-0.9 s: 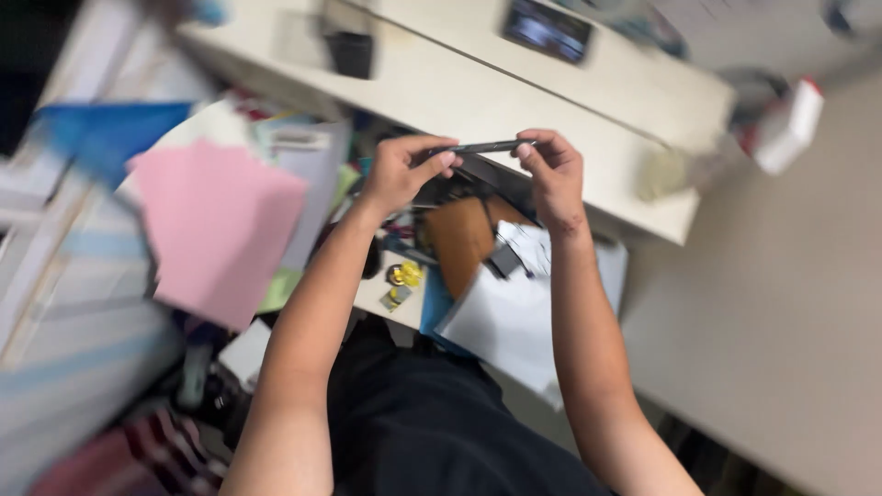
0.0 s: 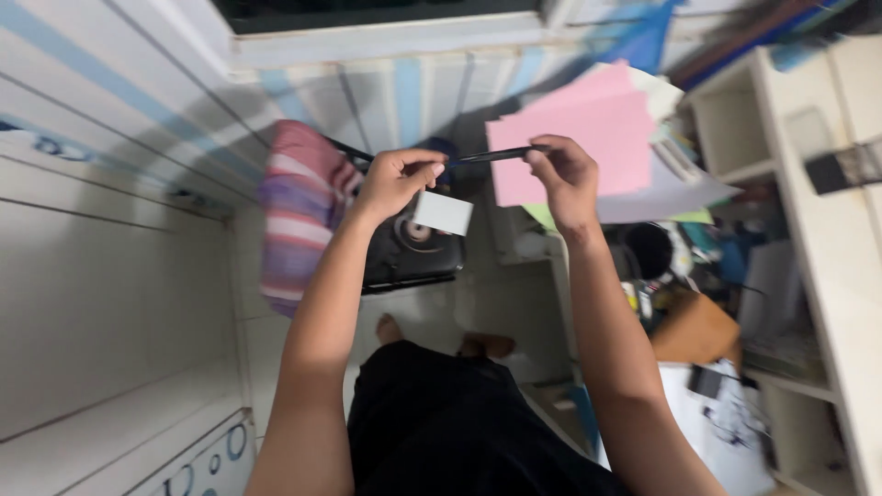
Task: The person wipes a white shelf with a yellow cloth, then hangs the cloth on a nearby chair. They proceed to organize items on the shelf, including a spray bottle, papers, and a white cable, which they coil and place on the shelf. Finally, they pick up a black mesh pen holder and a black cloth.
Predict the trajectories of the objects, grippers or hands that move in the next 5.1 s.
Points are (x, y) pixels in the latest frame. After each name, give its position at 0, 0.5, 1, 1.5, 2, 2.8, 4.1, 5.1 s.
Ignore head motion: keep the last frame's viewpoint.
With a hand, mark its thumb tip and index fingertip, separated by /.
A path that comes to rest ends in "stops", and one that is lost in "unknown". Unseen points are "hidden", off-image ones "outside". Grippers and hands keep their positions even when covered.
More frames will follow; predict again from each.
black pen: (504, 153) (334, 161) (348, 197) (363, 186) (448, 225) hidden (844, 319) hidden
black cloth: (397, 258) (397, 258) (388, 255) (379, 233) (453, 209) (708, 304) (815, 354) (859, 396)
left hand: (439, 166)/(444, 158) (313, 174)/(321, 162) (345, 205)/(345, 196) (355, 202)/(355, 188) (435, 240)/(448, 222) (742, 293)/(776, 286) (842, 328)/(851, 328) outside
right hand: (530, 154)/(534, 142) (345, 165)/(347, 139) (380, 252)/(378, 246) (381, 245)/(369, 237) (459, 221)/(495, 200) (803, 283)/(797, 278) outside outside

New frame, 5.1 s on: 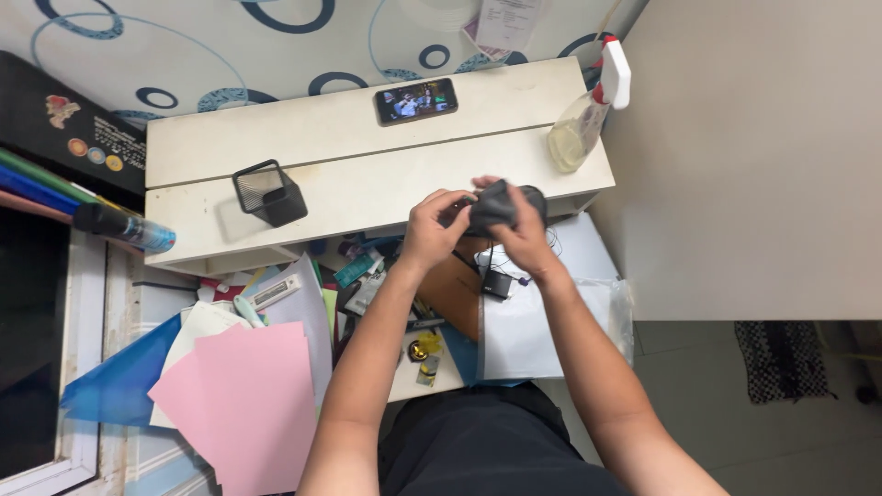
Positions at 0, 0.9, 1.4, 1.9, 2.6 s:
black pen: hidden (498, 168) (473, 161) (478, 174) hidden
black cloth: (500, 209) (511, 219) (501, 222) (488, 234) (502, 252)
left hand: (470, 205)/(475, 195) (503, 174)/(509, 160) (478, 159)/(480, 145) (481, 176)/(482, 162) (485, 179)/(482, 165)
right hand: (482, 221)/(483, 175) (518, 165)/(504, 161) (477, 214)/(483, 190) (471, 205)/(473, 196) (479, 230)/(480, 212)

